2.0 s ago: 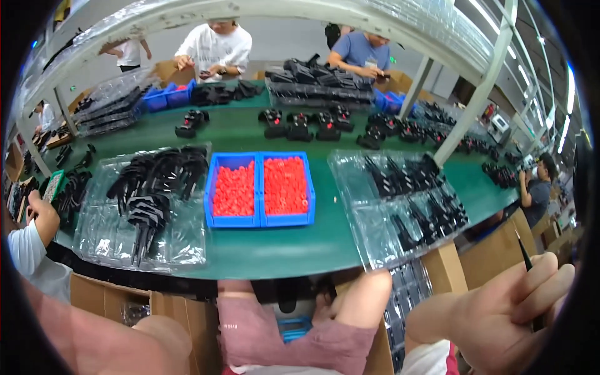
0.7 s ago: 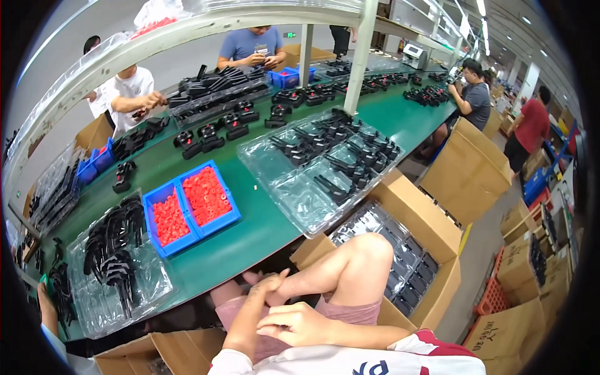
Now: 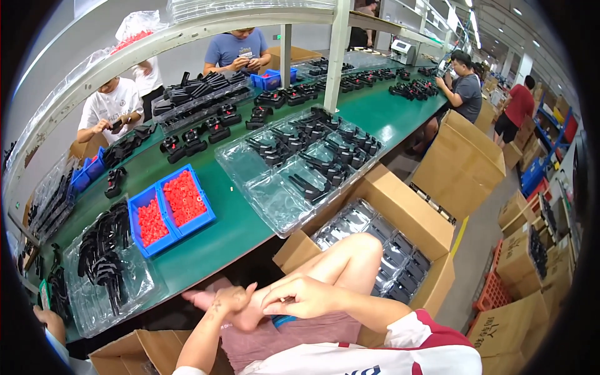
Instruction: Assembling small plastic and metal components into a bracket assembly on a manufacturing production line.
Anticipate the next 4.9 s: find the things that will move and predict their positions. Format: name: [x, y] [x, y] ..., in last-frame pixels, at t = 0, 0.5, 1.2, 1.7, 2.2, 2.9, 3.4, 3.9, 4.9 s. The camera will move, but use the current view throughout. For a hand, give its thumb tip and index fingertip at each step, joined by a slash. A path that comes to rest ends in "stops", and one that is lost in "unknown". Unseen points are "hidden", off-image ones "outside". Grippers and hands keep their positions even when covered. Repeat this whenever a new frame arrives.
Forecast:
thin black pointed tool: [288, 299] [290, 293] [256, 291] [248, 323] [249, 330] [250, 327] [253, 330] [253, 333] [256, 327]
left hand: [253, 288]/[242, 301] [243, 297]/[236, 303] [191, 306]/[183, 299] [194, 319]/[185, 314] [196, 315]/[190, 309] [194, 304]/[191, 299] [191, 304]/[187, 299] stops
right hand: [271, 313]/[267, 313] [276, 301]/[270, 301] [249, 306]/[239, 306] [240, 335]/[246, 337] [243, 343]/[249, 345] [241, 341]/[251, 340] [245, 342]/[249, 342] [243, 344]/[249, 344] [249, 336]/[249, 338]

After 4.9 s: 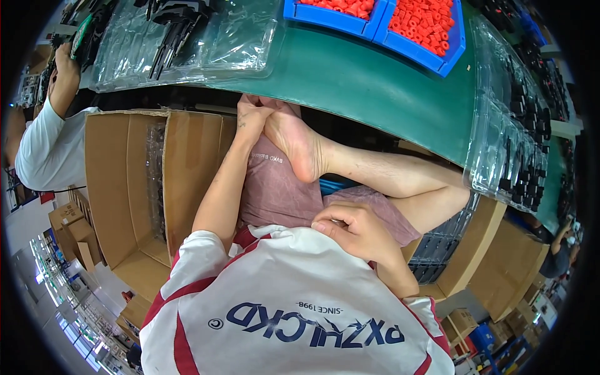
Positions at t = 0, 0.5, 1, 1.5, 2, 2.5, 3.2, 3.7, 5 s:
thin black pointed tool: [341, 223] [342, 222] hidden hidden hidden hidden hidden hidden outside
left hand: [273, 106]/[269, 93] [274, 113]/[264, 92] [273, 113]/[266, 93] [264, 96]/[256, 88] [248, 92]/[258, 87] [258, 90]/[256, 85] [261, 88]/[260, 83] [265, 89]/[268, 85] [270, 108]/[269, 97]

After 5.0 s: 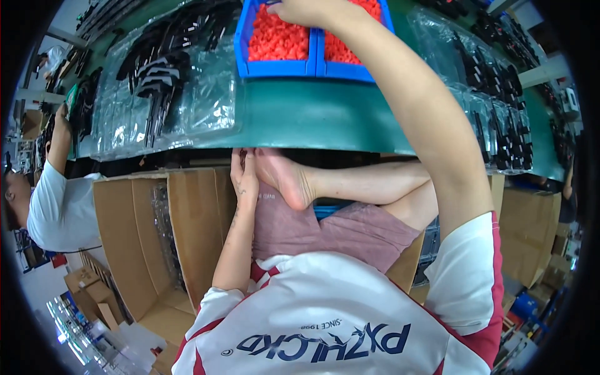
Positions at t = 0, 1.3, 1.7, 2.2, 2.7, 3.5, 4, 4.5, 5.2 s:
left hand: [250, 153]/[248, 143] [365, 225]/[361, 194] [362, 220]/[362, 196] [367, 219]/[368, 196] [371, 210]/[368, 187] [368, 211]/[362, 212] [369, 213]/[364, 214] [372, 217]/[366, 216] [318, 245]/[319, 243]
right hand: [271, 88]/[252, 91] [270, 3]/outside stops

